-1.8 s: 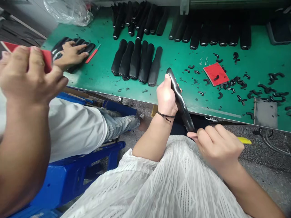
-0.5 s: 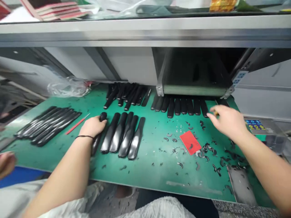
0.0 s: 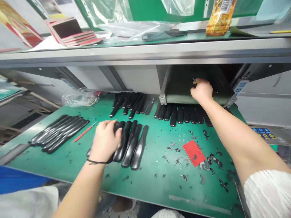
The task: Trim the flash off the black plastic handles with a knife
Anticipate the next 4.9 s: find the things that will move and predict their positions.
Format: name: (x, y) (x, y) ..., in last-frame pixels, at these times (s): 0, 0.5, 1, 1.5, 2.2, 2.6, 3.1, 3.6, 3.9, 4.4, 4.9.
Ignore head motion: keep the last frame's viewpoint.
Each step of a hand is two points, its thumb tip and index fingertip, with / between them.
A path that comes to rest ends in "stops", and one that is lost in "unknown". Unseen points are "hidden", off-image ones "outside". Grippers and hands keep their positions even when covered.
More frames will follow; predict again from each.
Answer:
yellow-handled trimming knife: (196, 82) outside outside outside (229, 192) outside outside outside outside outside outside
black plastic handle: (200, 78) (191, 211) outside outside outside outside outside outside outside outside (170, 210)
left hand: (121, 129)/(118, 122) (193, 207)/(207, 189) outside (167, 192)/(179, 193) outside/(184, 201) unknown
right hand: (191, 85)/(193, 87) outside/(215, 215) outside outside (227, 197)/(221, 189) outside/(217, 213) outside outside outside outside outside

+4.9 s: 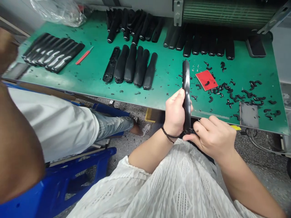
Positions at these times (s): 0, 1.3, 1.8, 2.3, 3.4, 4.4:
yellow-handled trimming knife: (218, 129) (217, 122) (223, 126) (219, 128) (234, 122) (260, 126)
black plastic handle: (187, 100) (181, 111) (181, 118) (187, 123) (206, 131) (205, 138)
left hand: (183, 86)/(191, 89) (191, 108)/(184, 118) (194, 112)/(185, 122) (200, 121)/(188, 129) (212, 132)/(208, 134) (214, 120)/(210, 131)
right hand: (184, 135)/(200, 133) (210, 125)/(207, 118) (209, 139)/(211, 126) (197, 158)/(212, 142) (223, 150)/(215, 128) (219, 135)/(217, 122)

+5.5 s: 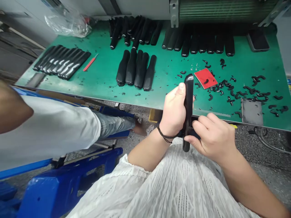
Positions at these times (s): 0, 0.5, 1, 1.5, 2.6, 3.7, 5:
yellow-handled trimming knife: (217, 127) (214, 131) (219, 132) (209, 116) (212, 129) (221, 124) (238, 128)
black plastic handle: (188, 113) (177, 103) (172, 105) (167, 100) (180, 114) (189, 126) (195, 130)
left hand: (182, 74)/(190, 96) (162, 67)/(175, 86) (153, 78)/(162, 86) (141, 70)/(155, 85) (197, 113)/(186, 122) (203, 127)/(190, 131) (207, 127)/(195, 133)
right hand: (183, 135)/(198, 133) (178, 142)/(195, 137) (181, 138)/(196, 136) (197, 122)/(205, 98) (190, 146)/(206, 138) (208, 154)/(211, 128) (217, 139)/(222, 140)

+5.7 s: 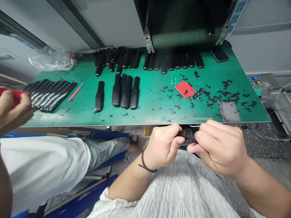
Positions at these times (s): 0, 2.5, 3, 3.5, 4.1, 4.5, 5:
yellow-handled trimming knife: (218, 136) hidden (228, 23) (219, 52) (196, 122) (201, 127) (199, 145)
black plastic handle: (177, 139) (97, 58) hidden hidden hidden hidden hidden
black plastic handle: hidden hidden outside (181, 86) (182, 126) (165, 116) (168, 119)
left hand: (185, 141)/(181, 141) (107, 55)/(104, 57) (120, 34)/(117, 41) (180, 62)/(198, 77) (182, 112)/(192, 118) (153, 100)/(163, 98) (159, 101)/(172, 99)

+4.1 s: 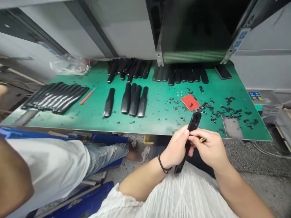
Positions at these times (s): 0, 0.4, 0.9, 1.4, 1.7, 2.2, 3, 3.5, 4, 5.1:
yellow-handled trimming knife: (202, 140) (206, 145) (203, 163) (220, 141) (231, 126) (232, 130) (208, 146) (207, 147) (203, 154) (196, 139)
black plastic handle: (188, 142) (172, 130) (175, 134) (183, 146) (186, 150) (188, 152) (183, 143) (183, 142) (175, 131) (164, 124)
left hand: (189, 130)/(197, 135) (162, 113)/(171, 113) (168, 116)/(179, 115) (187, 136)/(190, 129) (192, 141)/(198, 132) (194, 140)/(201, 131) (182, 124)/(190, 132) (180, 121)/(189, 127) (167, 112)/(179, 114) (150, 108)/(161, 108)
right hand: (190, 137)/(188, 143) (192, 141)/(193, 130) (192, 152)/(190, 155) (203, 136)/(203, 130) (193, 144)/(210, 133) (192, 141)/(212, 138) (179, 157)/(194, 152) (180, 156)/(192, 153) (175, 174)/(190, 164) (192, 142)/(192, 124)

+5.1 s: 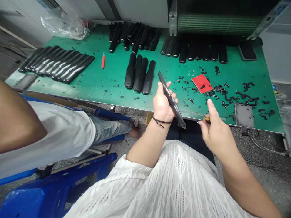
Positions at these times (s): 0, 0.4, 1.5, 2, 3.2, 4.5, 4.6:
yellow-handled trimming knife: (206, 119) (215, 136) (242, 129) (239, 121) (231, 127) (217, 138) (221, 139)
black plastic handle: (172, 101) (189, 114) (190, 126) (193, 131) (196, 134) (179, 106) (177, 106)
left hand: (158, 80)/(171, 82) (190, 98)/(186, 90) (201, 110)/(190, 125) (204, 115)/(198, 127) (205, 103)/(198, 120) (173, 72)/(178, 93) (167, 72)/(176, 92)
right hand: (200, 123)/(205, 103) (195, 134)/(200, 132) (195, 144)/(207, 133) (217, 128)/(224, 118) (197, 127)/(209, 129) (181, 145)/(197, 143) (181, 143)/(197, 144)

